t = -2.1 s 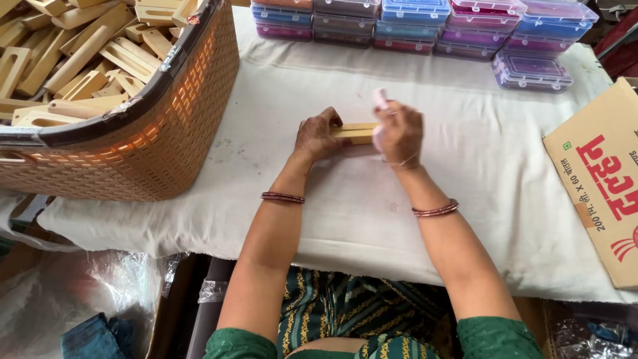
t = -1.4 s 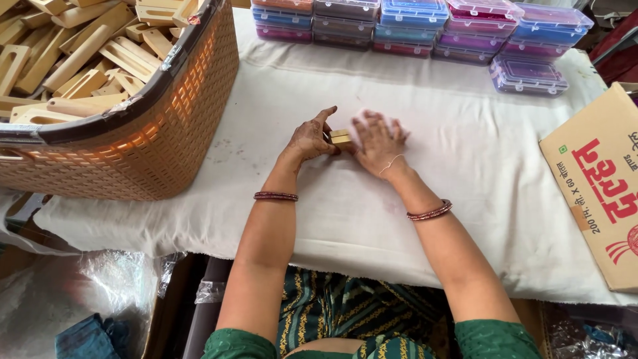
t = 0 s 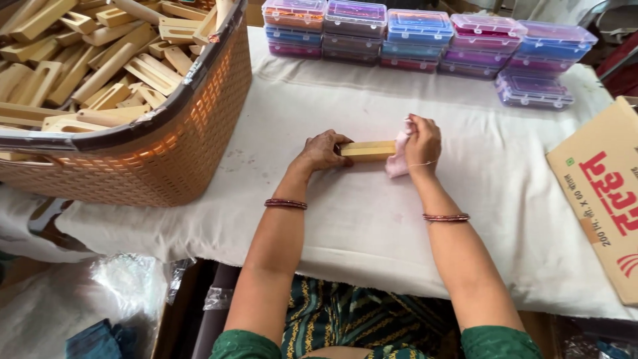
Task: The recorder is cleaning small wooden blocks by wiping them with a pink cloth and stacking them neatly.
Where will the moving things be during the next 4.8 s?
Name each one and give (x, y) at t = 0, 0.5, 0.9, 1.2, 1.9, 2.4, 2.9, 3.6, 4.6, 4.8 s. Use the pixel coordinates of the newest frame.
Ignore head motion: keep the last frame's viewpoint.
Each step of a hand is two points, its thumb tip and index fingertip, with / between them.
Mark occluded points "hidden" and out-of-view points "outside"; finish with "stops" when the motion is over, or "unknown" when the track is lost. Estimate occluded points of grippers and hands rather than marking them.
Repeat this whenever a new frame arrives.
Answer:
pair of wooden blocks: (370, 151) (354, 161) (356, 148) (367, 147) (369, 150) (364, 149) (389, 150) (385, 153) (398, 149) (399, 148)
pink cloth: (400, 152) (364, 139) (360, 141) (394, 134) (390, 146) (387, 153) (390, 141) (395, 121) (348, 147) (349, 148)
left hand: (353, 168)/(352, 143) (355, 133)/(351, 119) (354, 140)/(355, 125) (351, 160)/(354, 129) (350, 165)/(346, 145) (351, 167)/(345, 145) (346, 154)/(341, 142) (391, 165)/(395, 137) (397, 176)/(402, 170) (401, 185)/(406, 176)
right hand: (414, 125)/(410, 118) (367, 142)/(368, 129) (363, 150)/(361, 137) (385, 140)/(390, 134) (393, 135)/(395, 131) (392, 145)/(380, 145) (342, 152)/(339, 132) (393, 125)/(398, 119) (353, 160)/(356, 150) (351, 164)/(351, 150)

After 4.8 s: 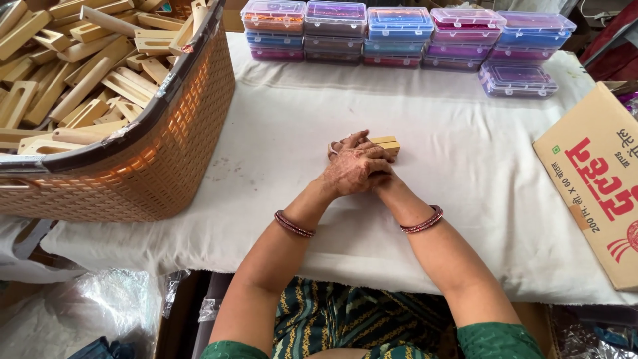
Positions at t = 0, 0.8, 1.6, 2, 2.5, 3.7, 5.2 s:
pair of wooden blocks: (381, 146) (355, 148) (344, 145) (350, 144) (338, 138) (352, 140) (352, 145)
pink cloth: (333, 149) (371, 121) (367, 127) (360, 135) (351, 143) (350, 148) (376, 142)
left hand: (385, 182)/(389, 173) (282, 119)/(279, 119) (346, 165)/(341, 121) (339, 159)/(336, 116) (335, 154)/(327, 117) (337, 159)/(322, 103) (338, 163)/(327, 104)
right hand: (337, 164)/(335, 150) (369, 129)/(363, 123) (355, 136)/(362, 121) (373, 131)/(368, 132) (363, 132)/(351, 134) (355, 149)/(338, 146) (378, 130)/(379, 124)

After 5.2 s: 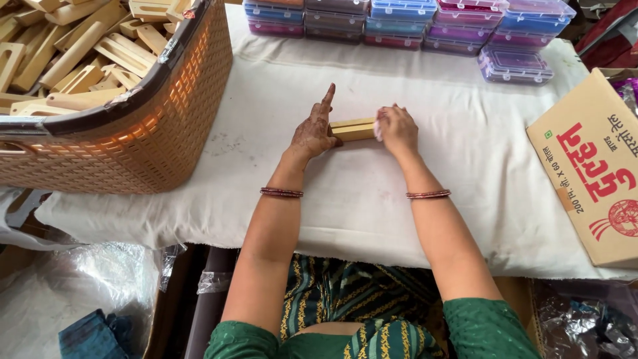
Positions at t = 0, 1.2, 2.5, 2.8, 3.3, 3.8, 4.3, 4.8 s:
pair of wooden blocks: (357, 130) (383, 124) (368, 134) (359, 113) (377, 133) (344, 137) (359, 131) (357, 131)
pink cloth: (380, 128) (382, 130) (394, 94) (383, 92) (399, 97) (386, 130) (364, 131) (392, 128)
left hand: (341, 148)/(332, 85) (333, 136)/(333, 86) (362, 120)/(371, 122) (349, 111)/(359, 110) (369, 126)/(376, 124) (340, 149)/(343, 129) (339, 150)/(331, 105) (339, 151)/(330, 93)
right hand: (382, 115)/(384, 109) (341, 133)/(334, 110) (379, 115)/(381, 92) (376, 105)/(388, 76) (412, 95)/(393, 100) (338, 131)/(338, 108) (333, 143)/(336, 113) (380, 107)/(383, 119)

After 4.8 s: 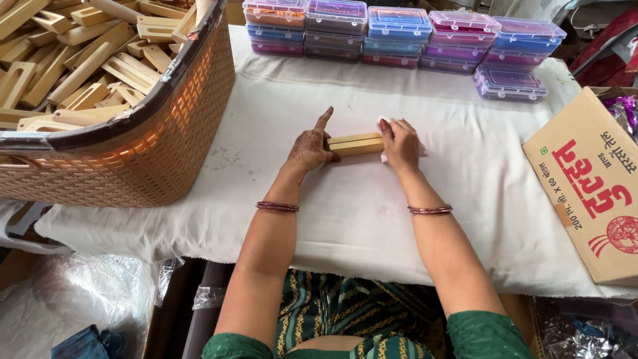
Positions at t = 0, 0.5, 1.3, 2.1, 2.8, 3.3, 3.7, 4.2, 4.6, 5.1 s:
pair of wooden blocks: (357, 145) (355, 147) (358, 146) (357, 145) (361, 145) (354, 146) (362, 145) (343, 146) (353, 145) (363, 144)
pink cloth: (391, 142) (387, 139) (394, 132) (392, 127) (395, 124) (354, 116) (388, 131) (393, 146) (355, 120) (378, 122)
right hand: (379, 122)/(382, 133) (358, 138)/(363, 125) (369, 125)/(377, 118) (368, 126)/(381, 115) (373, 120)/(387, 118) (345, 129)/(348, 112) (379, 128)/(385, 121) (346, 135)/(346, 120) (356, 131)/(352, 117) (381, 123)/(375, 118)

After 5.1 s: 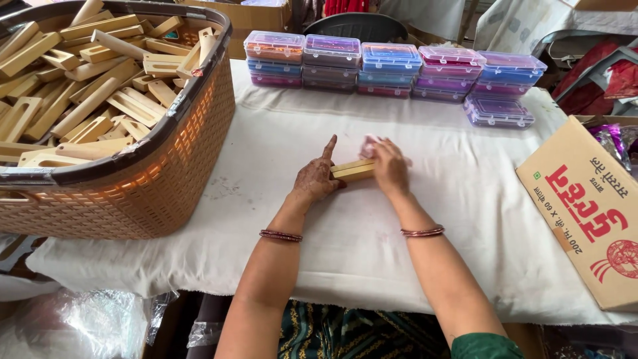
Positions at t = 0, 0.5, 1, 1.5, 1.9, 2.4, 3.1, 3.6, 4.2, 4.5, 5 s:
pair of wooden blocks: (359, 170) (359, 171) (367, 166) (355, 168) (356, 170) (356, 169) (359, 133) (363, 158) (375, 173) (359, 157) (360, 178)
pink cloth: (373, 149) (397, 167) (353, 172) (356, 156) (381, 155) (396, 169) (331, 148) (391, 154) (396, 169) (377, 170) (383, 180)
left hand: (344, 188)/(333, 135) (345, 189)/(332, 132) (338, 186)/(325, 131) (331, 182)/(321, 128) (337, 185)/(327, 131) (342, 184)/(332, 130) (336, 141)/(351, 145) (352, 156)/(360, 157) (370, 170)/(374, 166) (352, 169)/(350, 150) (342, 192)/(343, 168)
right hand: (375, 149)/(370, 145) (368, 153)/(376, 146) (353, 155)/(345, 173) (336, 161)/(332, 144) (383, 152)/(384, 148) (364, 156)/(367, 150) (321, 199)/(315, 164) (405, 136)/(401, 138) (406, 140)/(396, 152) (374, 144)/(380, 144) (372, 160)/(382, 162)

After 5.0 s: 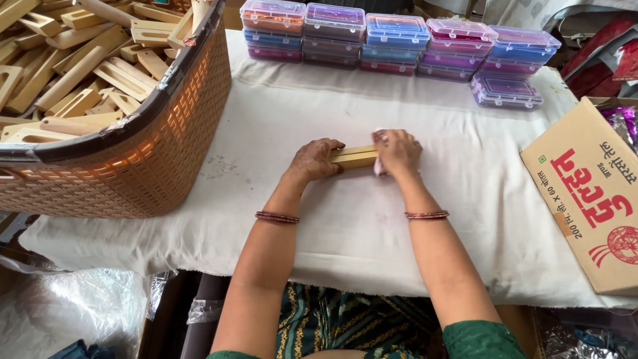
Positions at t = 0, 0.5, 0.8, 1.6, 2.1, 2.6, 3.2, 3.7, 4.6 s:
pair of wooden blocks: (359, 157) (368, 153) (361, 154) (355, 150) (356, 154) (343, 150) (380, 147) (355, 152) (347, 151)
pink cloth: (382, 160) (382, 161) (392, 159) (391, 155) (398, 157) (389, 159) (379, 155) (370, 155) (359, 147)
left hand: (341, 171)/(342, 146) (332, 165)/(330, 114) (342, 171)/(332, 117) (339, 169)/(329, 113) (340, 171)/(330, 115) (331, 164)/(327, 112) (335, 165)/(326, 112) (337, 167)/(328, 115) (342, 166)/(327, 107)
right hand: (372, 139)/(382, 141) (330, 150)/(339, 135) (391, 134)/(395, 127) (346, 143)/(351, 139) (377, 141)/(377, 146) (341, 143)/(347, 135) (336, 156)/(329, 143) (370, 135)/(376, 130) (359, 134)/(358, 128)

